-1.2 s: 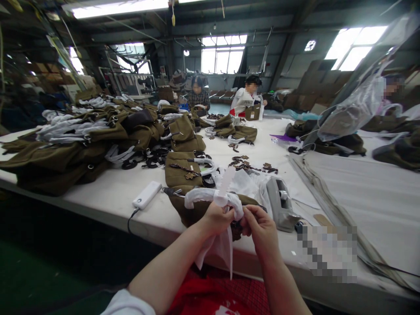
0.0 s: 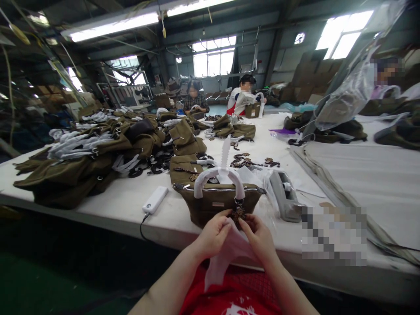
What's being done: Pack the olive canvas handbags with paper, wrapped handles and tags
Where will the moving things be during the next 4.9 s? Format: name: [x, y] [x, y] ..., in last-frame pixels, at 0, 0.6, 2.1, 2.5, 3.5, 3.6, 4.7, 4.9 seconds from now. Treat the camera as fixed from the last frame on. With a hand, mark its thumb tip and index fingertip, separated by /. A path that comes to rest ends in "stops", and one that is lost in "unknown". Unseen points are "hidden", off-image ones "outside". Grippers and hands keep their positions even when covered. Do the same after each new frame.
white tissue paper sheet: [225, 250] [246, 261] [244, 252] [247, 252] [252, 245] [246, 244] [231, 238] [227, 246]
left hand: [232, 225]/[236, 231] [244, 236]/[245, 243] [241, 210]/[245, 217] [248, 212]/[246, 214] [248, 213]/[244, 209] [247, 213]/[243, 210] [235, 206]/[236, 210] [229, 210]/[234, 209]
right hand: [240, 219]/[242, 218] [245, 220]/[236, 222] [247, 219]/[245, 229] [245, 228]/[245, 234] [257, 215]/[257, 218] [249, 216]/[249, 218] [238, 209]/[241, 216] [229, 206]/[232, 215]

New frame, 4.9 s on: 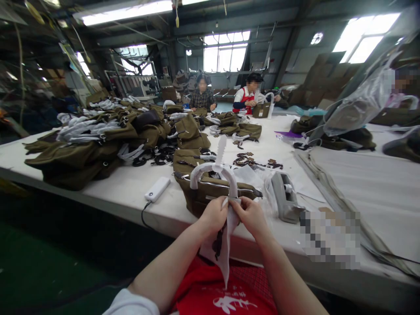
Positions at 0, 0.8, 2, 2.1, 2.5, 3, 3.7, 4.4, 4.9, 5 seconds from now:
white tissue paper sheet: [226, 236] [215, 235] [221, 227] [222, 227] [223, 224] [222, 224] [218, 228] [219, 224] [218, 236] [217, 236]
left hand: [230, 203]/[235, 203] [238, 220]/[231, 207] [234, 207]/[231, 213] [234, 207]/[230, 212] [233, 206]/[230, 212] [231, 203]/[229, 212] [230, 205]/[229, 214] [230, 203]/[228, 211] [228, 197]/[231, 214] [227, 197]/[230, 215]
right hand: [231, 199]/[233, 209] [229, 199]/[230, 212] [291, 197]/[288, 199] [306, 199]/[305, 203] [301, 202]/[298, 204] unknown

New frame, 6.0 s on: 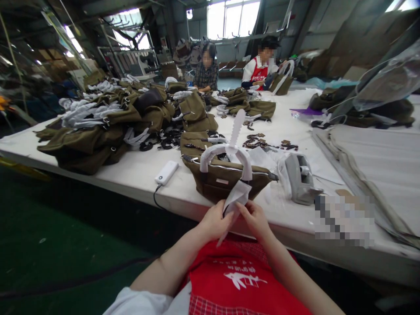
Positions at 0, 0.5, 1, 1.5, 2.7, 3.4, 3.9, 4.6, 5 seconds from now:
white tissue paper sheet: [232, 206] [233, 196] [229, 200] [226, 200] [228, 209] [229, 209] [234, 202] [239, 205] [239, 205]
left hand: [234, 212]/[232, 203] [222, 208]/[228, 192] [209, 211]/[203, 186] [205, 205]/[211, 203] [230, 217]/[228, 214] [233, 218]/[229, 213] [225, 221]/[226, 215] [229, 220]/[227, 213] [229, 216]/[232, 218]
right hand: [237, 203]/[237, 209] [228, 198]/[228, 212] [232, 185]/[231, 194] [230, 185]/[229, 196] [328, 179]/[326, 183] [315, 197]/[313, 202] [229, 218]/[230, 228] [228, 222]/[225, 226] [230, 219]/[227, 222]

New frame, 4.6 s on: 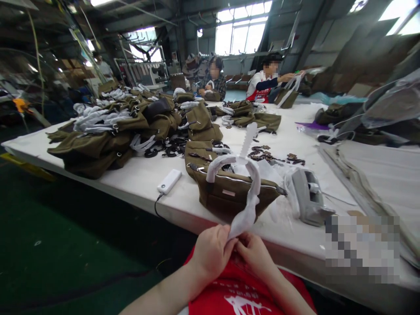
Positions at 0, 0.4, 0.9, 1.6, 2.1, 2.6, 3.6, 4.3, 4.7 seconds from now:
olive canvas handbag with wrapped handles: [233, 192] [233, 192] [233, 192] [233, 192] [232, 194] [230, 193] [225, 193] stops
left hand: [234, 240]/[232, 232] [234, 236]/[236, 239] [199, 185]/[189, 174] [198, 180]/[192, 168] [201, 194]/[202, 185] [204, 194]/[205, 194] [205, 195]/[204, 199] stops
right hand: [232, 242]/[229, 246] [233, 238]/[231, 241] [262, 225]/[259, 225] [270, 216]/[270, 211] [272, 205]/[287, 189] [270, 194]/[274, 179] [378, 224]/[389, 231] [353, 215]/[357, 215] [369, 214]/[372, 214]

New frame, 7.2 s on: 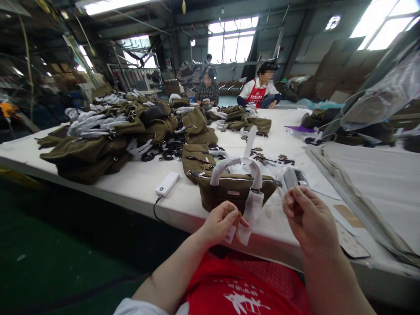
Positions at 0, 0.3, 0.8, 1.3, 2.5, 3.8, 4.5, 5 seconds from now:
olive canvas handbag with wrapped handles: [236, 193] [236, 193] [236, 193] [226, 190] [226, 189] [220, 183] [224, 185] [218, 187]
small paper hang tag with string: [230, 234] [224, 228] [206, 223] hidden [205, 199] [216, 198] [217, 202] [213, 202]
left hand: [238, 211]/[234, 213] [230, 206]/[230, 208] [212, 202]/[213, 203] [202, 196]/[205, 195] [197, 187]/[198, 189] [207, 179]/[206, 188] [211, 183]/[207, 186] [207, 183]/[205, 185]
right hand: [293, 189]/[292, 196] [274, 195]/[275, 203] [222, 180]/[221, 181] [213, 180]/[215, 185] [213, 176]/[215, 179] [209, 186]/[209, 189] [212, 190]/[211, 191] [206, 186]/[208, 188]

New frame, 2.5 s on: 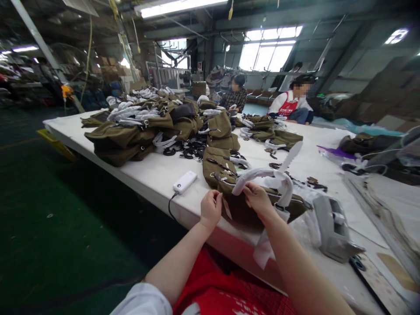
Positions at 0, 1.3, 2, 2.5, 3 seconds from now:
olive canvas handbag with wrapped handles: [261, 205] [259, 198] [260, 201] [253, 201] [255, 201]
small paper hang tag with string: [227, 208] [242, 211] [241, 215] [237, 213] [237, 215]
left hand: [220, 194]/[220, 196] [236, 188]/[231, 197] [237, 192]/[232, 195] [233, 191]/[230, 194] [233, 191]/[232, 194]
right hand: [240, 186]/[241, 190] [236, 196]/[234, 199] [237, 200]/[235, 201] [232, 195]/[233, 198] [233, 195]/[233, 199]

